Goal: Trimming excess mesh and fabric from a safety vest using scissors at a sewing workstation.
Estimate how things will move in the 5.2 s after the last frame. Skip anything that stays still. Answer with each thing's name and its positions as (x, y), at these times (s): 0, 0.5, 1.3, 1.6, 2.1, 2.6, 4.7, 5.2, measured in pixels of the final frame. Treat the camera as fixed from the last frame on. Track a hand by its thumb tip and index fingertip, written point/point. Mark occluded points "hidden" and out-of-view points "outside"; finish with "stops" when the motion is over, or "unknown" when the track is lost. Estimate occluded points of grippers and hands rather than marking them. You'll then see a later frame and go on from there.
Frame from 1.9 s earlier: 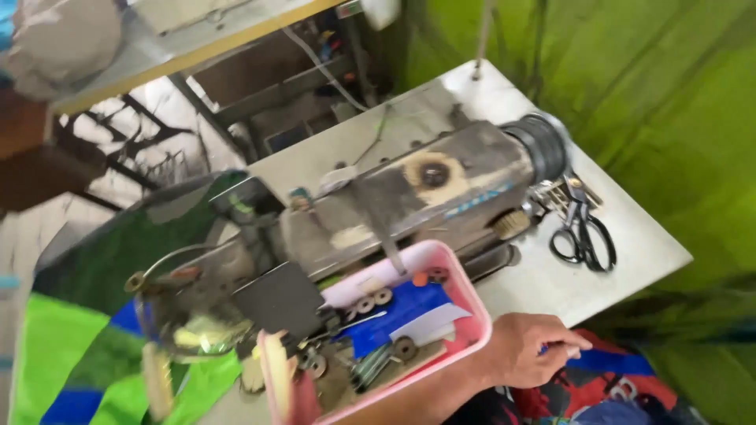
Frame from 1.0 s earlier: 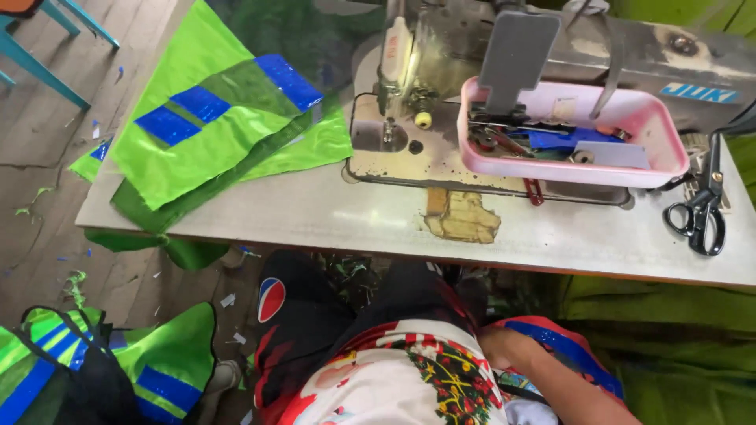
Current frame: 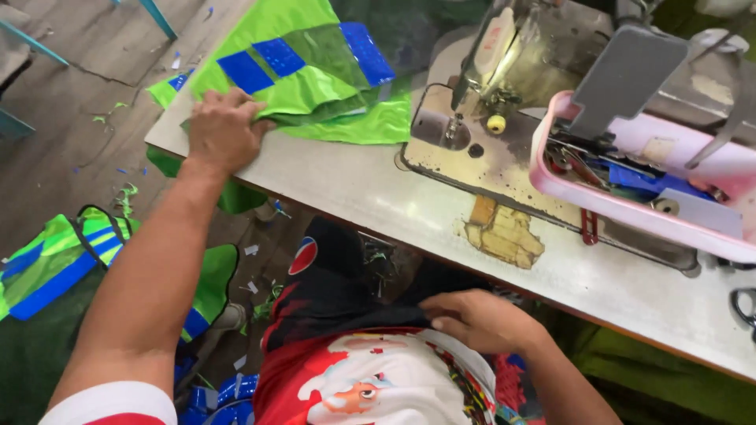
green safety vest with blue stripes: (307, 73) (345, 151) (255, 137) (287, 161) (292, 147) (276, 140) (270, 143) (247, 145)
large black scissors: (744, 309) (744, 309) (744, 309) (744, 309) (744, 309) (744, 309) outside (512, 336)
left hand: (274, 125)/(261, 107) (279, 151)/(282, 170) (100, 199)/(128, 200) (128, 218)/(110, 187) (427, 179)/(442, 164) (400, 162)/(415, 136) (427, 158)/(438, 130) (409, 133)/(413, 100)
right hand: (436, 322)/(424, 311) (378, 254)/(385, 191) (392, 232)/(362, 211) (414, 238)/(389, 221) (423, 248)/(410, 228) (453, 194)/(472, 153) outside (516, 411)/(497, 402)

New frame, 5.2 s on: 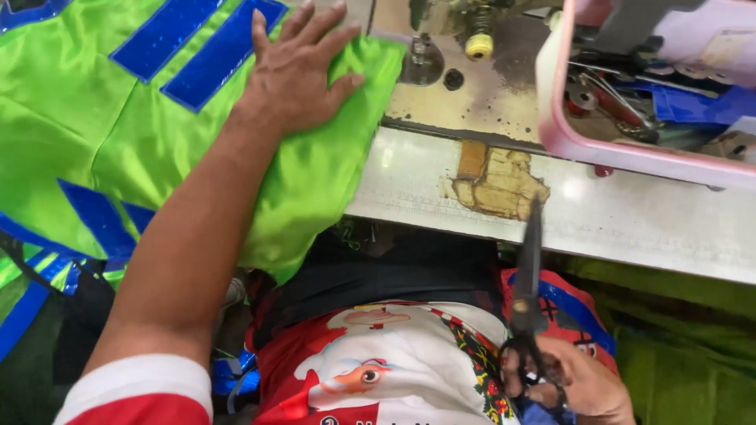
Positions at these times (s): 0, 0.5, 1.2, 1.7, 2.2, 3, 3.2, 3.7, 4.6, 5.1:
green safety vest with blue stripes: (159, 124) (157, 122) (150, 124) (172, 125) (202, 127) (191, 114) (222, 124) (231, 111) (197, 62) (236, 114)
large black scissors: (526, 313) (510, 309) (581, 188) (557, 143) (557, 143) (557, 143) (555, 138) (516, 252) (605, 209) (605, 209)
left hand: (361, 72)/(358, 19) (350, 80)/(345, 33) outside unknown
right hand: (538, 391)/(515, 375) (520, 370)/(508, 372) (584, 248)/(582, 246) (402, 231)/(369, 208) (373, 214)/(357, 205) (575, 219)/(622, 182) (573, 213)/(611, 185) (529, 333)/(523, 321) (454, 240)/(473, 191) (356, 270)/(350, 274)

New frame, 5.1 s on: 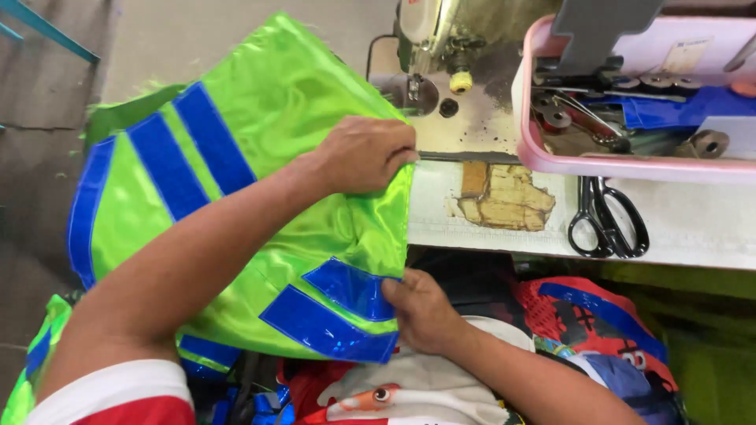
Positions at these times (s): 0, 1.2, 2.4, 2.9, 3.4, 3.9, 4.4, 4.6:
green safety vest with blue stripes: (254, 165) (286, 216) (276, 210) (274, 215) (280, 219) (284, 214) stops
large black scissors: (602, 213) (602, 213) (589, 224) (523, 324) (505, 316) (486, 309) stops
left hand: (416, 153)/(401, 158) (334, 129)/(344, 118) (436, 254)/(448, 194) (430, 253)/(432, 194) (432, 252)/(432, 198) stops
right hand: (372, 294)/(368, 297) (397, 290)/(374, 288) (594, 254)/(607, 239) (577, 375)/(554, 398) unknown

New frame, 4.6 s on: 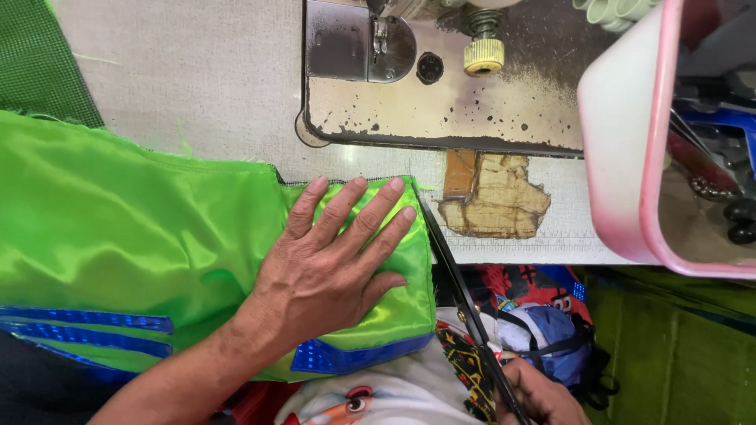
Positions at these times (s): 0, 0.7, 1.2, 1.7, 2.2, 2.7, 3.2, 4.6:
green safety vest with blue stripes: (195, 242) (194, 238) (197, 241) (194, 234) (197, 228) stops
large black scissors: (472, 321) (488, 315) (502, 314) (510, 307) (522, 301) (536, 297) (539, 296) (536, 290)
left hand: (409, 278)/(410, 213) (404, 282)/(412, 220) (395, 284)/(411, 228) (390, 284)/(413, 233) (379, 284)/(410, 240) (372, 285)/(411, 248) (370, 283)/(411, 248) (358, 271)/(410, 251)
right hand: (493, 409)/(502, 409) (514, 410)/(524, 398) (541, 402)/(552, 394) (553, 391)/(570, 383) (561, 382)/(581, 380) (583, 388)/(606, 374) (581, 380)/(597, 373) (590, 381)/(599, 367)

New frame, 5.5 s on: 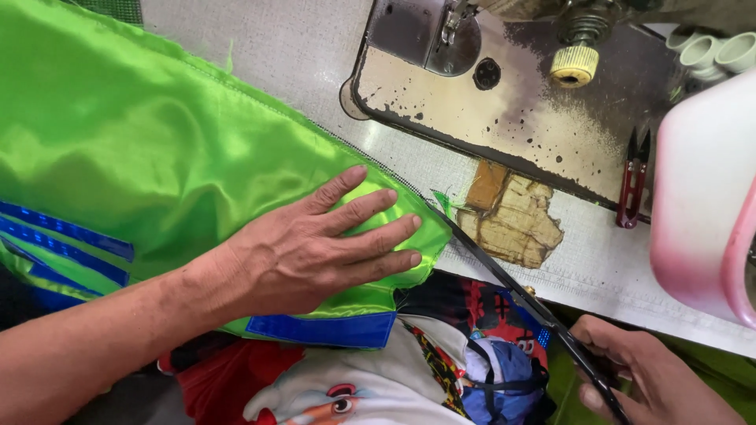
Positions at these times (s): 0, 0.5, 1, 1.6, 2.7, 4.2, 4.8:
green safety vest with blue stripes: (201, 165) (189, 169) (189, 170) (187, 168) (169, 164) (132, 162) (136, 160)
large black scissors: (537, 309) (542, 298) (544, 293) (537, 286) (526, 268) (478, 235) (487, 222)
left hand: (355, 265)/(418, 257) (356, 287)/(417, 264) (358, 289)/(417, 264) (360, 293)/(417, 262) (364, 290)/(419, 266) (361, 293)/(417, 266) (394, 293)/(438, 286)
right hand: (564, 383)/(577, 384) (574, 370)/(586, 370) (583, 369)/(598, 358) (563, 358)/(597, 352) (543, 330)/(597, 334) (505, 300)/(513, 277) (518, 304)/(508, 297)

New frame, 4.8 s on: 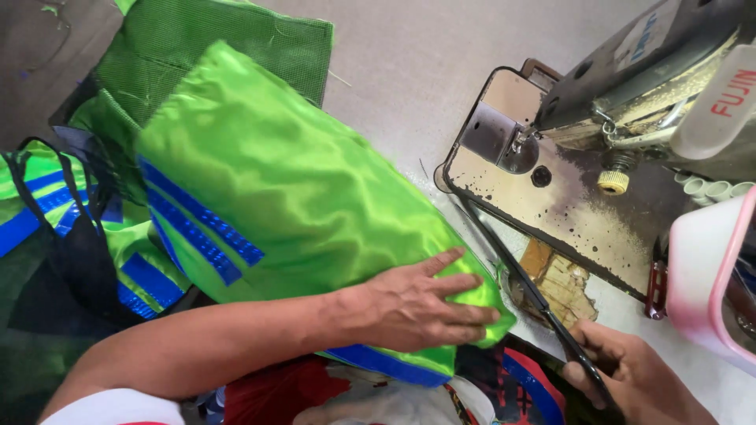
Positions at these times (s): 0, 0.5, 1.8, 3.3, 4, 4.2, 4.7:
green safety vest with blue stripes: (289, 195) (297, 205) (322, 209) (311, 193) (313, 212) (329, 223) (324, 225)
large black scissors: (532, 293) (513, 304) (546, 350) (522, 318) (519, 333) (527, 358) (520, 363)
left hand: (448, 337)/(488, 337) (414, 252)/(432, 234) (441, 302)/(459, 261) (436, 305)/(458, 266) (436, 310)/(463, 294) (454, 328)/(466, 291) (428, 258)/(404, 157)
right hand: (557, 369)/(547, 364) (531, 359)/(526, 366) outside (542, 388)/(556, 386) (550, 413)/(555, 420) outside outside

